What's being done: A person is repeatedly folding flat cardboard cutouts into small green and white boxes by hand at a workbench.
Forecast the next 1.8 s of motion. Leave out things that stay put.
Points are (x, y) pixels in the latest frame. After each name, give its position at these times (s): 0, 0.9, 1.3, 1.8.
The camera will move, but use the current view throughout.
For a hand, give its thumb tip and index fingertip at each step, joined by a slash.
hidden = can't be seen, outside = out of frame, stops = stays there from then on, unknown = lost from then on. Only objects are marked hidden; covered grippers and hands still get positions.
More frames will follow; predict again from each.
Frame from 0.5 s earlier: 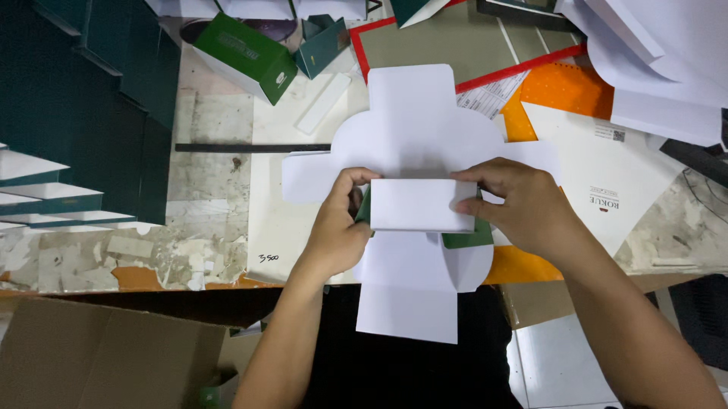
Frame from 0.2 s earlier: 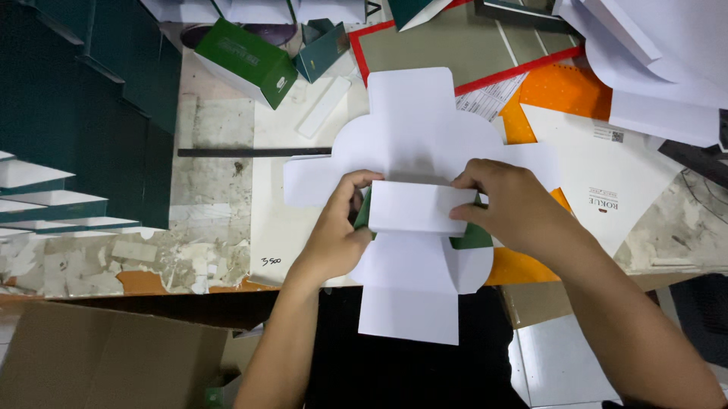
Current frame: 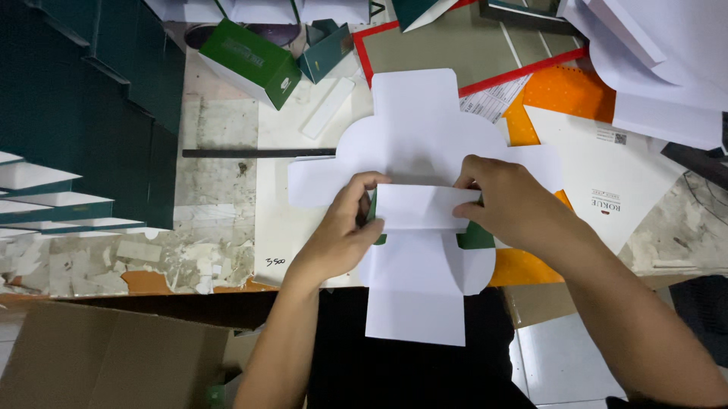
left hand: (377, 231)/(389, 186) (385, 194)/(392, 204) (393, 193)/(401, 204) (394, 196)/(402, 209)
right hand: (460, 211)/(464, 194) (469, 194)/(469, 200) (463, 200)/(467, 202) (472, 203)/(469, 214)

